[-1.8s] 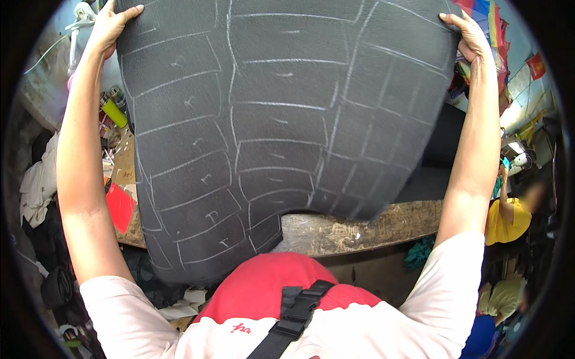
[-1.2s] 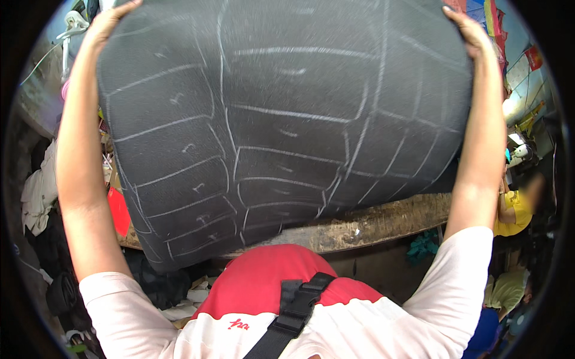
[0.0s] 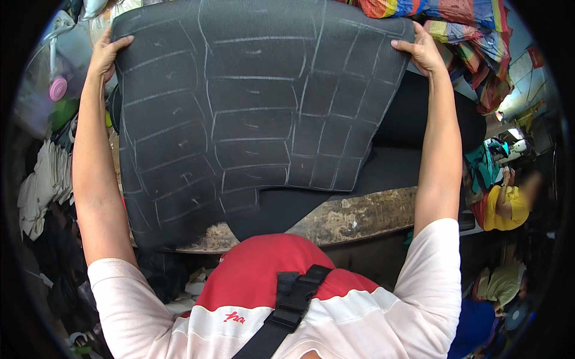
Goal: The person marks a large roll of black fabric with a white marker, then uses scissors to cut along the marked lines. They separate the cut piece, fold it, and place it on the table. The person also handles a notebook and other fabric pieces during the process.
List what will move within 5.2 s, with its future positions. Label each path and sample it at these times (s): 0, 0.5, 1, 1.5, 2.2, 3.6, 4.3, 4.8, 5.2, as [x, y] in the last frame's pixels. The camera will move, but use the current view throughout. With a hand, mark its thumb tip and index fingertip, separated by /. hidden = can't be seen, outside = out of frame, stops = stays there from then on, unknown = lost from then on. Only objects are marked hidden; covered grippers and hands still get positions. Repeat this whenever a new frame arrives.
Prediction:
chalk-marked black fabric sheet: [256, 112] [259, 111] [264, 126] [271, 121] [272, 130] [262, 200] [260, 201] [250, 184] [247, 190]
left hand: [131, 37]/[128, 24] [160, 57]/[161, 60] [168, 64]/[167, 66] [147, 33]/[137, 48] [160, 61]/[152, 74] [232, 253]/[245, 239] [194, 201]/[186, 190] [181, 239]/[170, 239] [160, 242]/[148, 234]
right hand: [394, 33]/[395, 21] [370, 43]/[384, 52] [330, 198]/[345, 183] [413, 136]/[416, 123] [294, 239]/[296, 234] [264, 295]/[266, 287] [277, 277]/[270, 268] [252, 167]/[254, 155] [253, 169]/[262, 161]

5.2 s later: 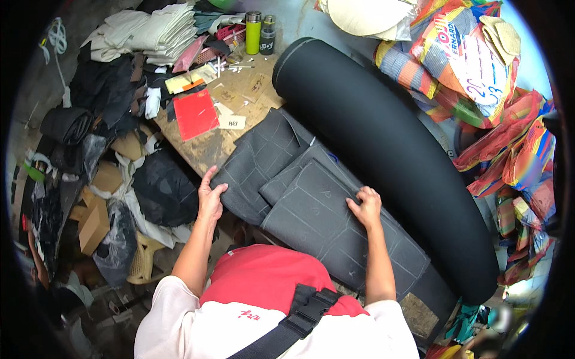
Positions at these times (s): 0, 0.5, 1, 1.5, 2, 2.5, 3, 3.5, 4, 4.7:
chalk-marked black fabric sheet: [314, 206] [269, 180] [266, 189] [266, 189] [266, 189] [276, 199] [279, 201] [285, 203] [285, 204] [288, 207]
blue-handled scissors: [325, 153] [325, 153] [322, 162] [329, 172] [394, 242] [429, 284] [409, 276] [400, 256] [397, 244] [395, 235]
left hand: [226, 185]/[219, 168] [178, 121]/[164, 106] [247, 195]/[255, 179] [243, 194]/[251, 178] [290, 184]/[293, 171] [345, 210]/[350, 198] [352, 217]/[355, 209] [371, 216]/[373, 213] [376, 218]/[378, 215] [380, 216]/[380, 215]
right hand: [348, 201]/[359, 200] [280, 149]/[290, 143] [331, 173]/[332, 167] [335, 184]/[340, 180] [394, 260]/[399, 260] [428, 294]/[421, 288] [399, 281]/[406, 275] [395, 271]/[401, 264] [393, 259]/[400, 252] [391, 249]/[399, 244]

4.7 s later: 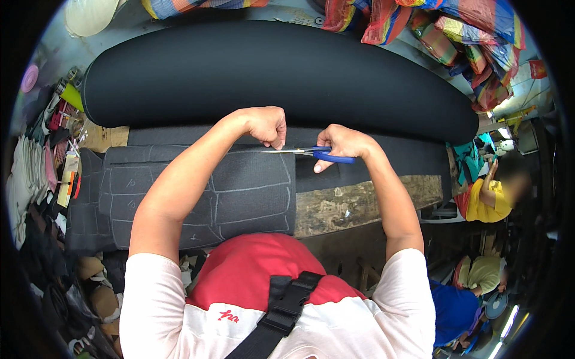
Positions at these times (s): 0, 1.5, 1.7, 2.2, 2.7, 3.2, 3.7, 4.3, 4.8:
chalk-marked black fabric sheet: [211, 197] [192, 191] [192, 192] [199, 195] [198, 197] [193, 197] [196, 198] [181, 197] [176, 197]
blue-handled scissors: [312, 153] [299, 149] [301, 149] [281, 154] [283, 158] [278, 160] [260, 159] [252, 163] [251, 169]
thin black fabric strip: hidden hidden hidden [260, 156] [265, 162] [267, 160] [260, 166] [246, 172] [237, 167]
left hand: [278, 148]/[279, 145] [284, 142]/[287, 135] [288, 144]/[290, 135] [222, 161]/[227, 155] [230, 162]/[232, 158] [230, 159]/[232, 156] [232, 156]/[234, 154] [227, 147]/[227, 146] [223, 158]/[223, 152]
right hand: [317, 172]/[326, 156] [293, 161]/[298, 146] [290, 159]/[293, 146] [299, 167]/[300, 149] [301, 176]/[301, 155] [292, 177]/[299, 159] [269, 178]/[281, 159] [252, 177]/[267, 157] [242, 170]/[246, 161]

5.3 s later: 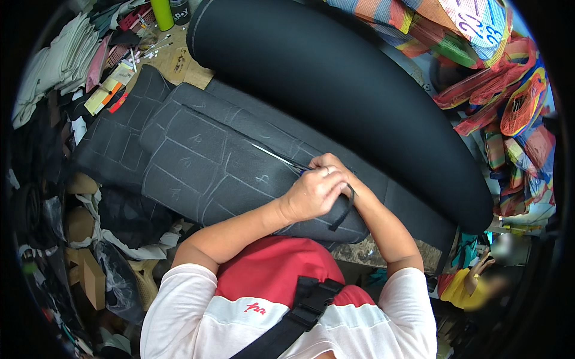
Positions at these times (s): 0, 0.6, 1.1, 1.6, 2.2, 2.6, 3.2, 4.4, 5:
chalk-marked black fabric sheet: [225, 166] [222, 164] [217, 162] [209, 165] [207, 153] [203, 154] [195, 152] stops
blue-handled scissors: [292, 164] [279, 163] [270, 162] [259, 150] [254, 146] [242, 139] [246, 140] [228, 130] [222, 129]
thin black fabric strip: [350, 197] [313, 172] [305, 171] [308, 177] [293, 169] [285, 163] [275, 154] [222, 124] [222, 124]
left hand: [341, 184]/[344, 179] [348, 194]/[352, 189] [354, 200]/[358, 193] [359, 216]/[365, 211] [365, 216]/[368, 216] [373, 211]/[374, 214] [369, 200]/[371, 203] [170, 112]/[170, 108] [188, 116]/[189, 112]
right hand: [306, 181]/[314, 175] [275, 179]/[300, 176] [266, 174]/[283, 169] [257, 164]/[274, 166] [251, 152]/[257, 156] [245, 143]/[247, 149] [240, 148]/[242, 150] [228, 147]/[234, 147] [219, 148]/[222, 141]

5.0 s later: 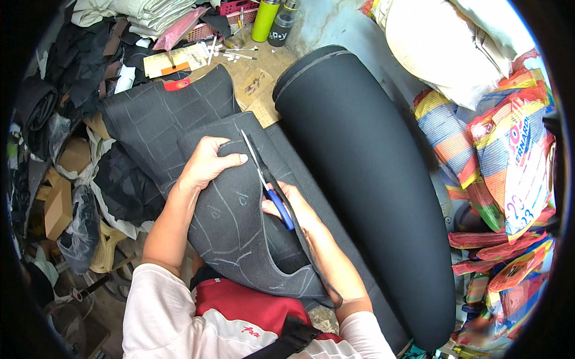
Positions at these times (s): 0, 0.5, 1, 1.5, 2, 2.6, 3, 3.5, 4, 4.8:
chalk-marked black fabric sheet: [234, 197] [234, 199] [235, 211] [229, 215] [236, 220] [233, 207] [224, 200] [228, 201] [237, 202] [242, 210]
blue-handled scissors: [267, 186] [264, 186] [261, 208] [256, 210] [264, 194] [273, 207] [262, 197] [258, 187] [355, 298] [350, 298]
thin black fabric strip: [301, 233] [301, 233] [301, 233] [301, 233] [301, 233] [318, 286] [294, 268] [268, 252] [176, 192] [176, 200]
left hand: [245, 158]/[246, 153] [247, 160]/[226, 116] [276, 204]/[279, 198] [289, 194]/[290, 185] [290, 209]/[295, 185] [250, 167]/[282, 138] [246, 158]/[268, 150] [262, 130]/[291, 124] [166, 108]/[174, 114] [180, 155]/[169, 155]
right hand: [256, 204]/[260, 195] [254, 202]/[263, 198] [257, 204]/[258, 201] [259, 197]/[254, 199] [262, 196]/[264, 205] [254, 213]/[269, 218] [249, 209]/[268, 209] [246, 198]/[268, 203] [351, 301]/[359, 301] [359, 269]/[361, 273]

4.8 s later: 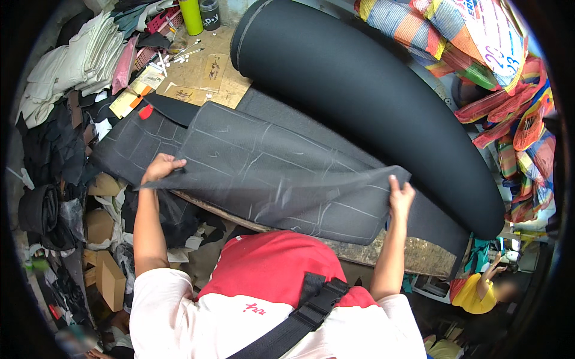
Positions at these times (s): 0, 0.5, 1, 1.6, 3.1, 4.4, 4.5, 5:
chalk-marked black fabric sheet: [261, 175] [253, 168] [241, 165] [269, 177] [238, 152] stops
thin black fabric strip: [195, 185] [195, 186] [195, 186] [195, 186] [156, 173] [121, 143] [114, 129] [97, 104]
left hand: [185, 161]/[175, 166] [184, 161]/[177, 164] [151, 184]/[161, 187] [216, 212]/[239, 206] [190, 144]/[172, 127] [83, 85]/[94, 88] [75, 80]/[87, 83] [70, 66]/[76, 63]
right hand: [389, 178]/[393, 181] [269, 195]/[271, 167] [222, 185]/[220, 146] [233, 158]/[236, 140] [250, 180]/[261, 155] [262, 173]/[272, 150] stops

